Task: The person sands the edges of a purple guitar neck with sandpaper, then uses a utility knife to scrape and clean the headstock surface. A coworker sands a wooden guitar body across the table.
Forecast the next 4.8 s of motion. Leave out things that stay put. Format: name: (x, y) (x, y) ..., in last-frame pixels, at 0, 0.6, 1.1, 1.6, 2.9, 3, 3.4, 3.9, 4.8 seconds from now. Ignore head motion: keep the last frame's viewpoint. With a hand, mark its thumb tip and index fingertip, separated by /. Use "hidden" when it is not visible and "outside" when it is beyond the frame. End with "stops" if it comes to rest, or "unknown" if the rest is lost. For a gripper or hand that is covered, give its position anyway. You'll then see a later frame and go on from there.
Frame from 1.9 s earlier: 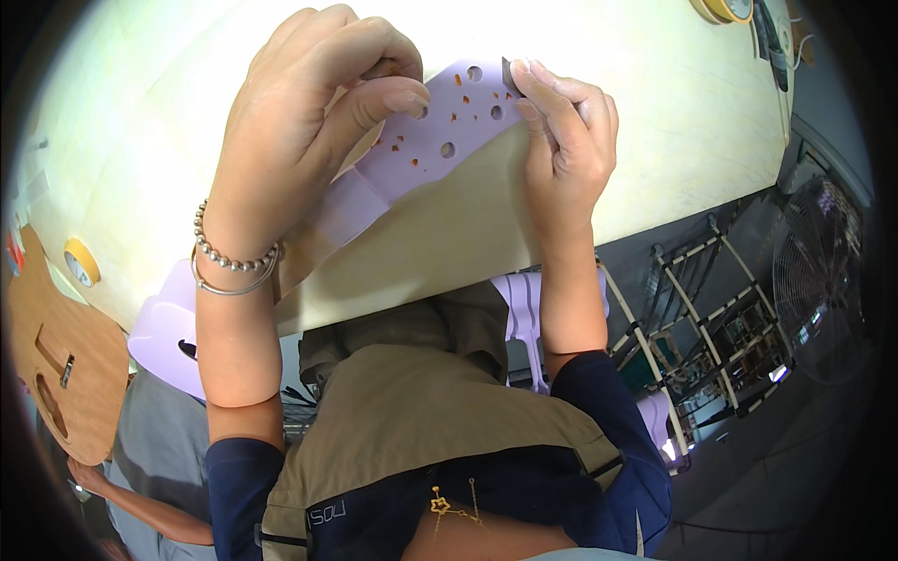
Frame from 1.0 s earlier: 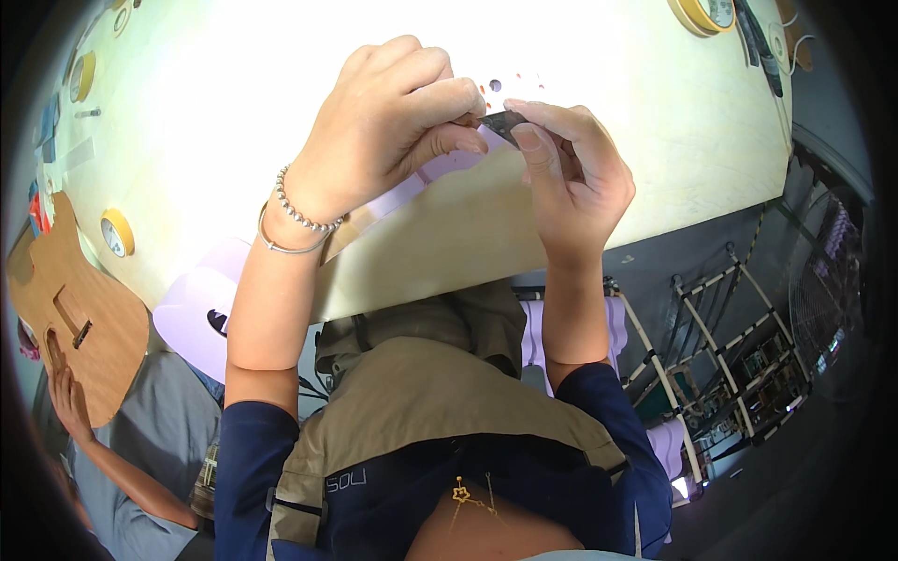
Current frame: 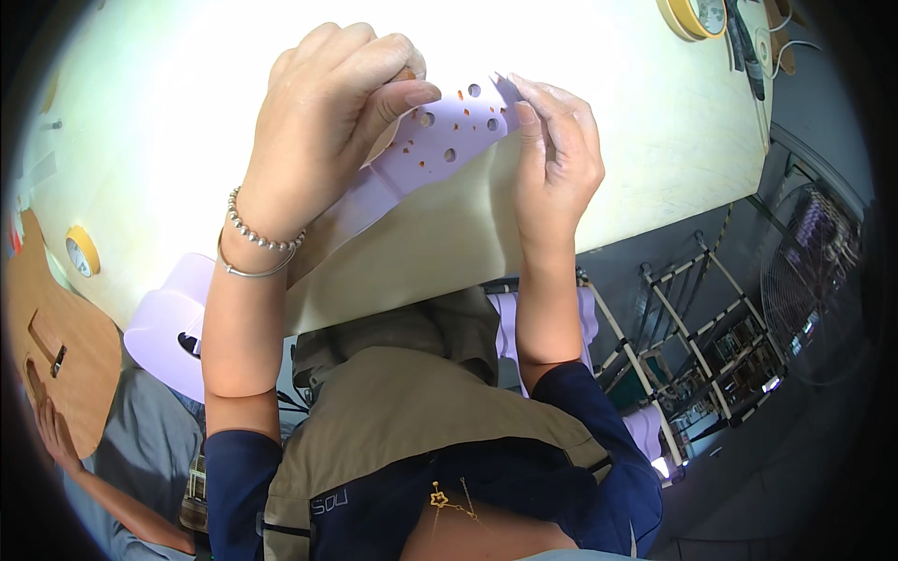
dark utility knife blade: (505, 90) (491, 87) (490, 87) (487, 88) (502, 98) (505, 98) (502, 100) (503, 98) (554, 127)
left hand: (434, 92)/(401, 90) (423, 87)/(394, 87) (427, 89)/(393, 88) (423, 87)/(391, 88) (416, 86)/(391, 86) (418, 85)/(392, 85) (417, 88)/(394, 85) (416, 86)/(394, 84) (433, 83)/(393, 85)
right hand: (515, 104)/(516, 80) (499, 108)/(496, 80) (501, 110)/(492, 83) (500, 109)/(493, 81) (507, 123)/(506, 96) (509, 121)/(507, 94) (517, 124)/(509, 93) (511, 122)/(506, 96) (553, 141)/(555, 121)

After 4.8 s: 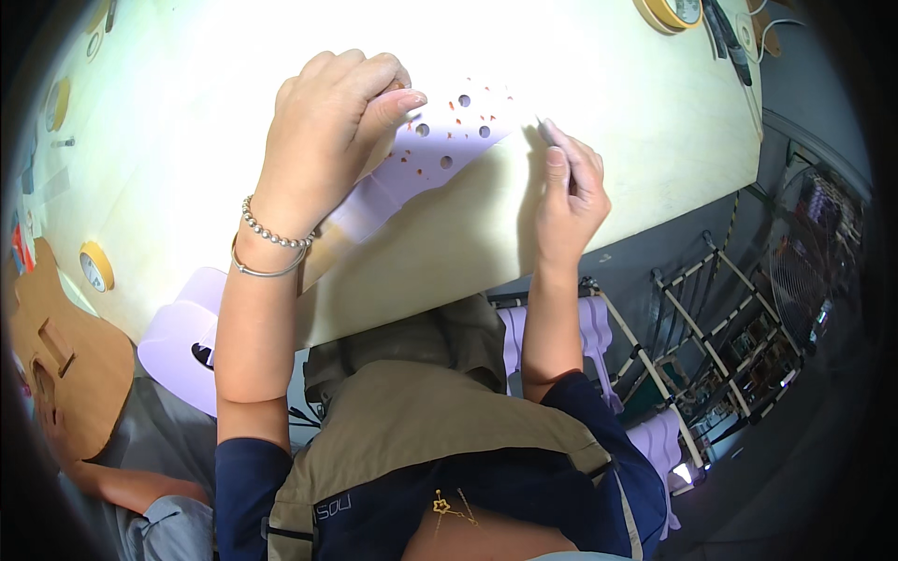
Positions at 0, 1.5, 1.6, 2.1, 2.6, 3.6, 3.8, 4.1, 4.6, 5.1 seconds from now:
dark utility knife blade: (544, 133) (514, 114) (513, 115) (515, 114) (513, 118) (507, 106) (509, 105) (521, 115) (514, 92) (552, 105)
left hand: (424, 98)/(388, 103) (415, 91)/(388, 101) (413, 92)/(386, 102) (412, 91)/(386, 101) (410, 92)/(385, 105) (407, 92)/(385, 107) (408, 93)/(385, 108) (405, 92)/(383, 107) (408, 90)/(382, 100) (395, 93)/(371, 103)
right hand: (544, 146)/(545, 127) (512, 136)/(516, 104) (510, 134)/(514, 105) (512, 136)/(515, 109) (512, 136)/(513, 108) (512, 124)/(510, 99) (514, 122)/(511, 95) (532, 120)/(528, 99) (519, 97)/(509, 98) (557, 111)/(538, 108)

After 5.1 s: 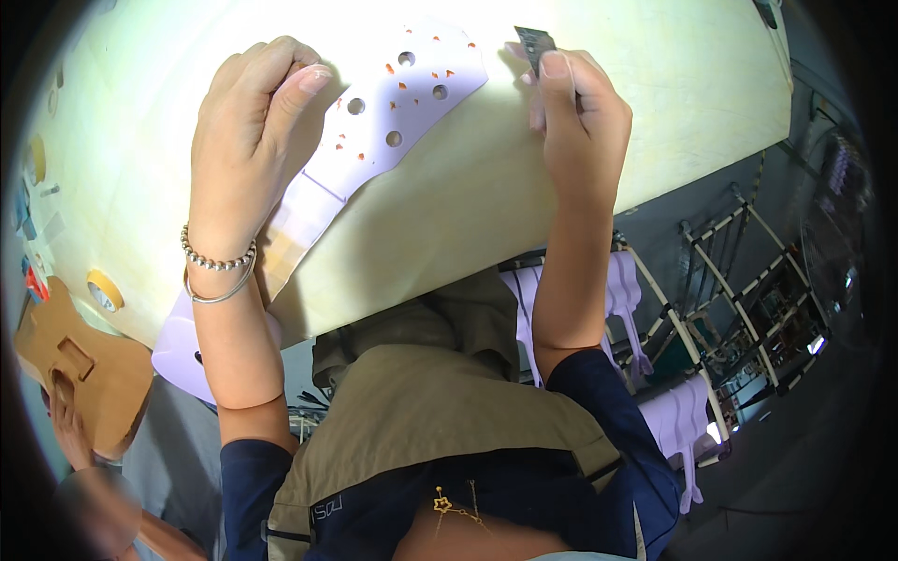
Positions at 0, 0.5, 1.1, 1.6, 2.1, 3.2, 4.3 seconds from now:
dark utility knife blade: (536, 46) (469, 86) (442, 105) (434, 99) (432, 101) (445, 102) (445, 95)
left hand: (325, 67)/(310, 83) (308, 64)/(293, 83) (309, 69)/(292, 89) (307, 77)/(289, 92) unknown
right hand: (542, 52)/(521, 52) (471, 106)/(470, 80) (451, 130)/(453, 96) (463, 119)/(449, 87) (464, 121)/(448, 91) (479, 129)/(458, 92) (481, 122)/(462, 86)

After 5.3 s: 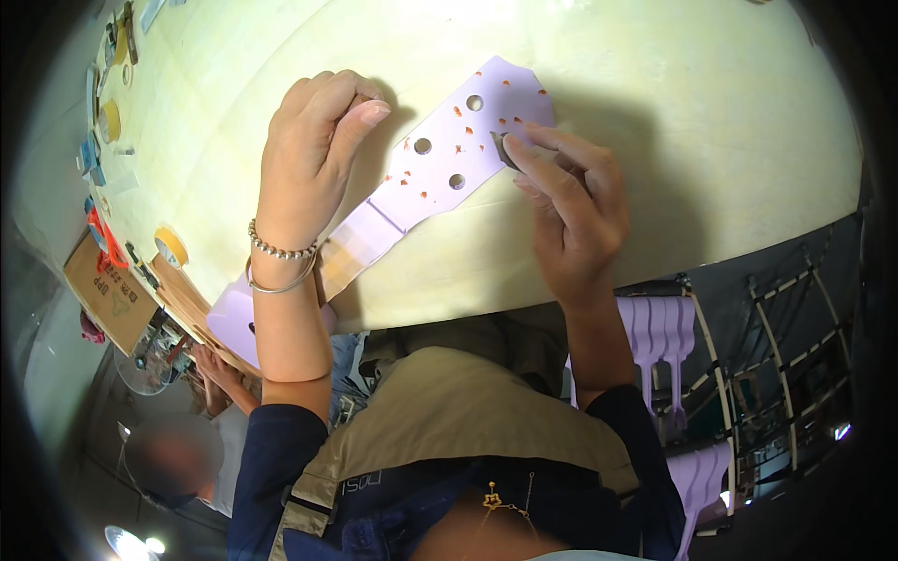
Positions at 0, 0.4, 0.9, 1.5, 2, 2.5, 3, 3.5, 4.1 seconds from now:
dark utility knife blade: (505, 150) (516, 150) (582, 170) (493, 220) (543, 138) (517, 102) (497, 105) (488, 103) (489, 101)
small teal tube of brown filler: hidden hidden hidden (283, 109) outside outside outside stops
left hand: (386, 102)/(370, 111) (392, 100)/(377, 106) (382, 96)/(373, 103) (302, 106)/(319, 84) outside outside outside outside outside
right hand: (521, 179)/(514, 142) (526, 170)/(517, 139) (574, 169)/(576, 144) (511, 213)/(507, 193) (541, 154)/(538, 119) (534, 133)/(524, 82) (522, 130)/(513, 89) (518, 128)/(504, 86) (523, 127)/(503, 87)

